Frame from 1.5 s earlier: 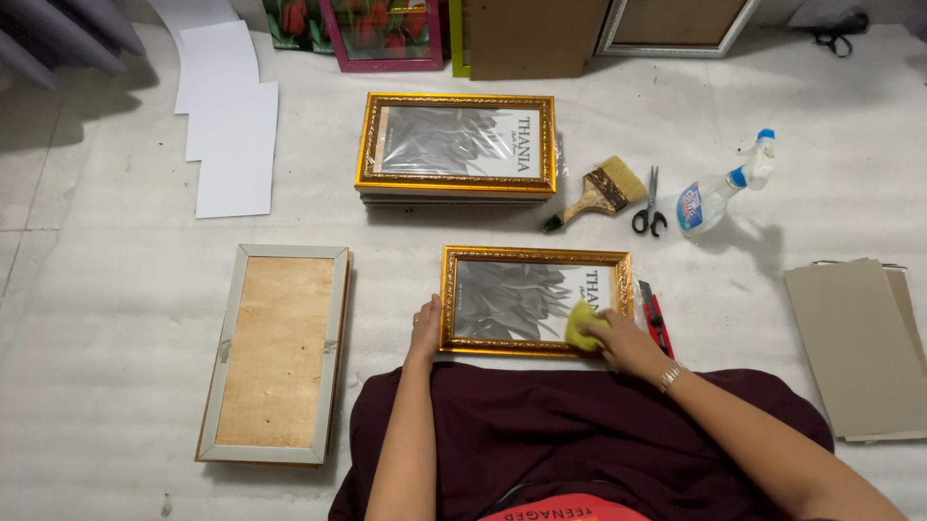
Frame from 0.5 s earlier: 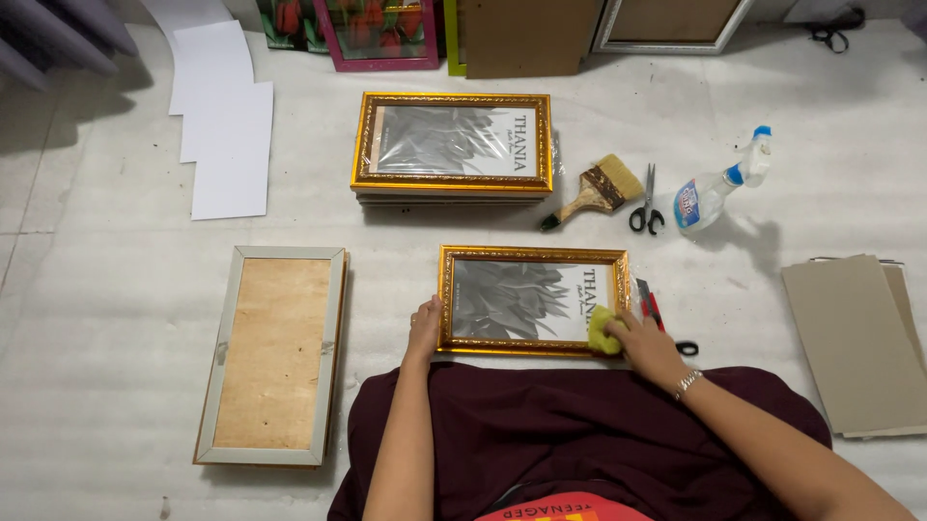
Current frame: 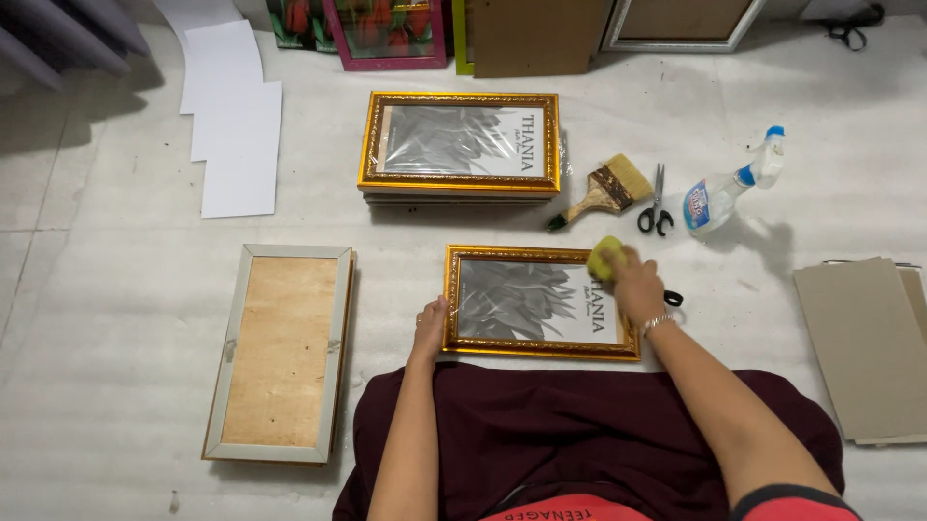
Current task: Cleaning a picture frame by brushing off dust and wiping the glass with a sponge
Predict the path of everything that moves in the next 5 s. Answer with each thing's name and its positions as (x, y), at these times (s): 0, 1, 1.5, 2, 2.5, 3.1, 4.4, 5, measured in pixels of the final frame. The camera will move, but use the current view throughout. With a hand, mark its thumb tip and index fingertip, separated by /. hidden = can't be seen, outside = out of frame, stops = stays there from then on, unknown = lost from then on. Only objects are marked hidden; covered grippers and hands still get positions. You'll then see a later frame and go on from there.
yellow sponge held together with black-handled scissors: (607, 259) (570, 279) (547, 295) (522, 312) (521, 266) (479, 318) (465, 245) (467, 340)
right hand: (623, 280)/(602, 255) (581, 302)/(562, 277) (561, 306)/(539, 292) (540, 330)/(518, 311) (534, 278)/(514, 262) (497, 327)/(476, 317) (479, 267)/(457, 243) (479, 361)/(467, 352)

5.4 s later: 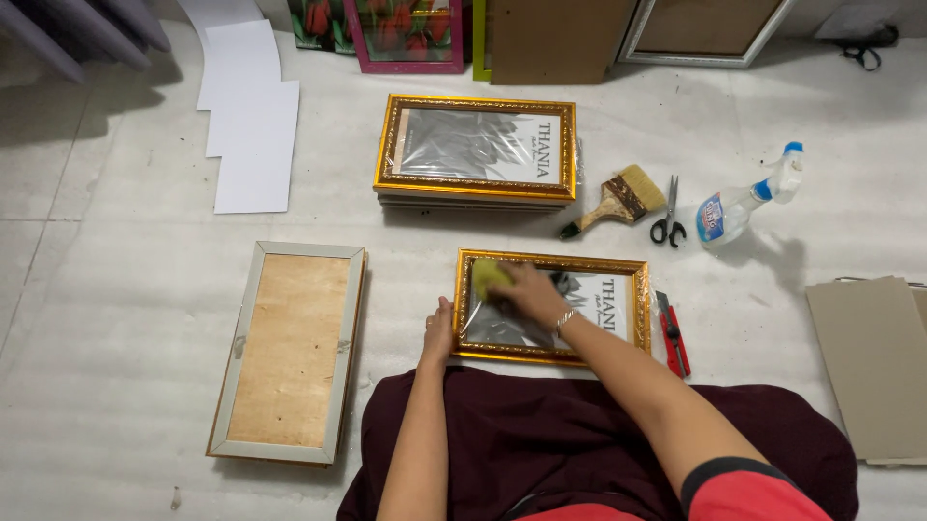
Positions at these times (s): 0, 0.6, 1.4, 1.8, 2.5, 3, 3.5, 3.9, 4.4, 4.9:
yellow sponge held together with black-handled scissors: (491, 279) (507, 328) (539, 334) (573, 267) (584, 291) (591, 322) (616, 267) (617, 323) (619, 280) (600, 324)
right hand: (497, 294)/(488, 287) (521, 349)/(505, 339) (558, 360)/(534, 344) (580, 295)/(567, 274) (596, 316)/(583, 299) (603, 342)/(593, 324) (626, 293)/(620, 275) (623, 344)/(619, 329) (625, 303)/(621, 288) (614, 346)/(605, 326)

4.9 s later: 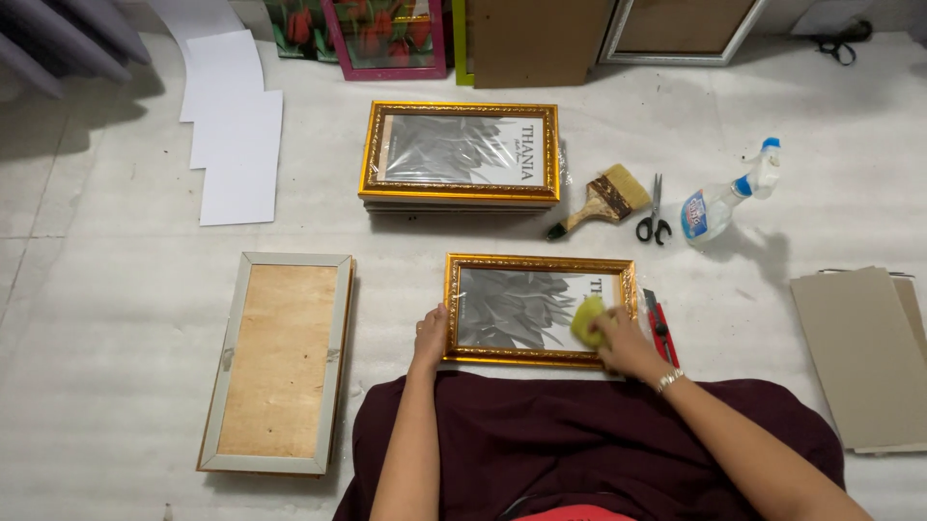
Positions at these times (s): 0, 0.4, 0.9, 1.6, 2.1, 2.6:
yellow sponge held together with black-handled scissors: (588, 321) (583, 286) (548, 313) (537, 272) (498, 307) (471, 331)
right hand: (602, 343)/(593, 323) (595, 306)/(588, 292) (563, 336)/(546, 311) (542, 300)/(531, 271) (506, 317)/(493, 308) (495, 349)/(472, 330)

